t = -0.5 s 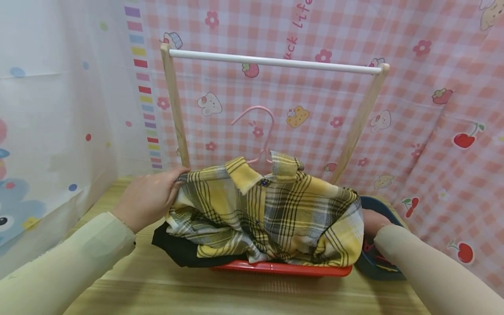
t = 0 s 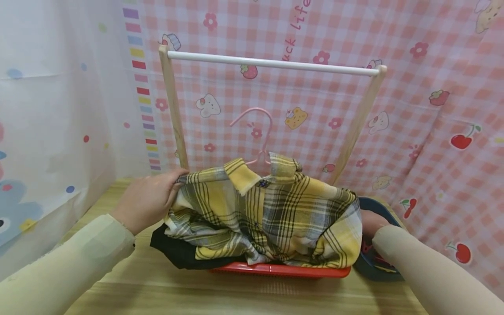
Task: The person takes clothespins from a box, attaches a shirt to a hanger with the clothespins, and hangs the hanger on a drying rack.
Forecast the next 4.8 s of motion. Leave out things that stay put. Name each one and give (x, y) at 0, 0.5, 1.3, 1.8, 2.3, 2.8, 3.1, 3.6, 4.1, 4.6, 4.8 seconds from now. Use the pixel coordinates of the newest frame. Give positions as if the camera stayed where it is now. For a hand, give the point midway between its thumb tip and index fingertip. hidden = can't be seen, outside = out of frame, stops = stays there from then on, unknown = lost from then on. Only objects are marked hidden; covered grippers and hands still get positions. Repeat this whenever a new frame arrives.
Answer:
pink clothes hanger: (262, 153) (263, 153) (263, 153) (264, 153) (265, 152) (266, 152) (265, 153) (266, 153) (266, 153) (275, 124) (276, 124)
pink clothespin: hidden hidden hidden (360, 203) (361, 180) (344, 165) (339, 157) (319, 148) (273, 148) (241, 145) (233, 144)

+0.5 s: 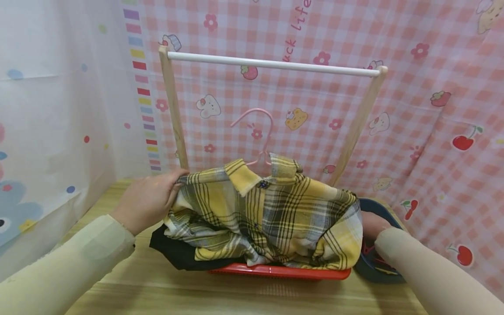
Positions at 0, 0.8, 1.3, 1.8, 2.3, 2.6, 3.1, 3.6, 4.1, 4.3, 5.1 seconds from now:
pink clothes hanger: (263, 154) (263, 154) (265, 153) (265, 153) (266, 153) (265, 153) (267, 154) (267, 153) (275, 125) (276, 125) (275, 140)
pink clothespin: hidden hidden (360, 204) (362, 181) (345, 166) (339, 158) (319, 149) (273, 149) (240, 146) (232, 145) (213, 158)

